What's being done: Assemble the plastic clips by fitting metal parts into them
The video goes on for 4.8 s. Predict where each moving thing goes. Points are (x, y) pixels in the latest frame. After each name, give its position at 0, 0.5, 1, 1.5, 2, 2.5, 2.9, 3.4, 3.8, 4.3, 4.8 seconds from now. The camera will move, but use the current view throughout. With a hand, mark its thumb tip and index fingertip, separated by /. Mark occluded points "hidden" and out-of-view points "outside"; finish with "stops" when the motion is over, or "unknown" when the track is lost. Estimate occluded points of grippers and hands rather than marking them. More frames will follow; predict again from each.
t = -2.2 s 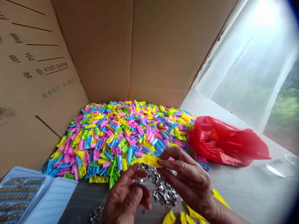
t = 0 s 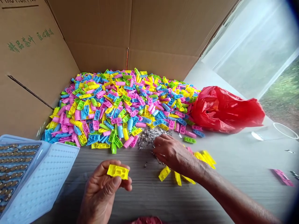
yellow plastic clip shell: (118, 172) (121, 173) (126, 175) (129, 179) (130, 178) (127, 176) (126, 170) (134, 181) (137, 182) stops
small metal contact piece: hidden hidden (151, 180) (139, 178) (139, 180) (134, 176) hidden hidden hidden hidden hidden
left hand: (120, 174)/(120, 167) (125, 177)/(122, 167) (134, 184)/(126, 167) (138, 188)/(129, 171) (138, 188)/(131, 173) (131, 183)/(128, 166) (129, 167)/(128, 162) (142, 182)/(138, 168) (114, 200)/(113, 184) (102, 221)/(105, 217) outside
right hand: (155, 151)/(160, 160) (152, 152)/(156, 160) (151, 179)/(156, 192) (142, 183)/(144, 190) (141, 181)/(141, 192) (141, 176)/(134, 186) (144, 180)/(139, 172) (142, 188)/(134, 180) (146, 186)/(141, 183) (155, 185)/(151, 178) (114, 180)/(120, 190)

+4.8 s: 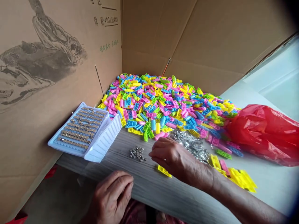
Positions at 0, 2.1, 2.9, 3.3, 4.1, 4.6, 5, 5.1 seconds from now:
stack of small silver button cells: hidden hidden (162, 210) (173, 217) (177, 215) (148, 189) (134, 177) (132, 175)
left hand: (129, 182)/(138, 183) (141, 190)/(139, 186) (159, 210)/(157, 203) (172, 214)/(168, 205) (178, 216)/(172, 205) (160, 203)/(157, 201) (136, 176)/(134, 177) (133, 174)/(132, 174)
right hand: (151, 154)/(155, 165) (153, 165)/(149, 167) (166, 215)/outside outside (188, 222)/(176, 216) (174, 211)/(158, 201) (149, 151)/(147, 154) (146, 152)/(144, 153)

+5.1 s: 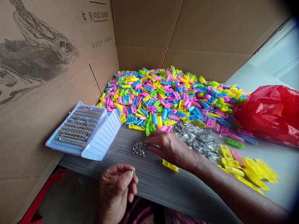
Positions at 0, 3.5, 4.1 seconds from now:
stack of small silver button cells: (132, 172) hidden (183, 165)
left hand: (133, 171)/(132, 171) (166, 191)/(162, 175) (162, 166)/(177, 149)
right hand: (148, 148)/(146, 149) (227, 199)/(222, 200) (184, 165)/(180, 166)

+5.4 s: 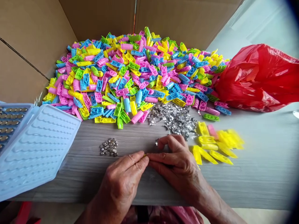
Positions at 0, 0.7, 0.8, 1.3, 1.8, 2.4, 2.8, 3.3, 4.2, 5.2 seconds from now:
yellow plastic clip shell: hidden (153, 153) (152, 154) (152, 158) (146, 158) (153, 157) (155, 157) (153, 158) (184, 195) (149, 157)
stack of small silver button cells: hidden hidden hidden hidden hidden hidden hidden hidden (171, 181) (146, 153)
left hand: (142, 164)/(150, 160) (145, 170)/(151, 161) (145, 172)/(151, 161) (142, 161)/(151, 159) (142, 166)/(153, 158) (143, 165)/(154, 158) (141, 164)/(153, 157) (145, 164)/(156, 158) (167, 192)/(159, 161) (144, 155)/(143, 144)
right hand: (150, 156)/(143, 155) (156, 165)/(145, 156) (157, 166)/(145, 155) (159, 166)/(148, 157) (154, 167)/(147, 158) (161, 161)/(152, 145) (154, 158)/(151, 157) (153, 157)/(152, 159) (176, 189)/(182, 186) (167, 123)/(172, 133)

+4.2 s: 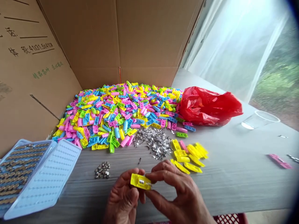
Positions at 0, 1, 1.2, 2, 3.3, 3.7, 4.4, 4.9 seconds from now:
yellow plastic clip shell: (141, 182) (127, 165) (128, 167) (133, 179) (130, 180) stops
stack of small silver button cells: (141, 182) (127, 165) (128, 167) (132, 179) (132, 180) hidden hidden (133, 182)
small metal contact piece: hidden hidden hidden (141, 169) (139, 180) (136, 180) (137, 180) hidden
left hand: (137, 188)/(136, 171) (125, 166)/(126, 160) (125, 167)/(127, 160) (130, 177)/(132, 170) (128, 182)/(131, 173) (132, 188)/(132, 175) (133, 187)/(132, 176) (130, 187)/(129, 175)
right hand: (145, 187)/(146, 183) (148, 144)/(152, 152) (148, 145)/(151, 152) (147, 169)/(148, 178) (144, 179)/(137, 182) (142, 183)/(136, 187) (142, 182)/(136, 186) (139, 185)/(129, 177)

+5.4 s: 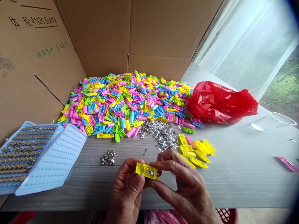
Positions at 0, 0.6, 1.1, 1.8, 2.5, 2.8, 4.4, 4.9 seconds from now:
yellow plastic clip shell: (147, 171) (150, 178) (145, 177) (145, 177) (150, 178) (150, 176) hidden (118, 169)
stack of small silver button cells: (148, 171) (153, 179) (148, 176) hidden hidden (151, 177) hidden (119, 169)
left hand: (143, 174)/(142, 165) (153, 177)/(149, 172) (150, 176)/(146, 173) (151, 176)/(150, 173) (151, 179)/(149, 172) (152, 180)/(147, 166) unknown
right hand: (149, 179)/(149, 170) (151, 182)/(150, 176) (154, 183)/(151, 177) (152, 180)/(150, 183) (152, 183)/(148, 170) (153, 181)/(150, 169) (161, 109)/(153, 110) (154, 123)/(149, 124)

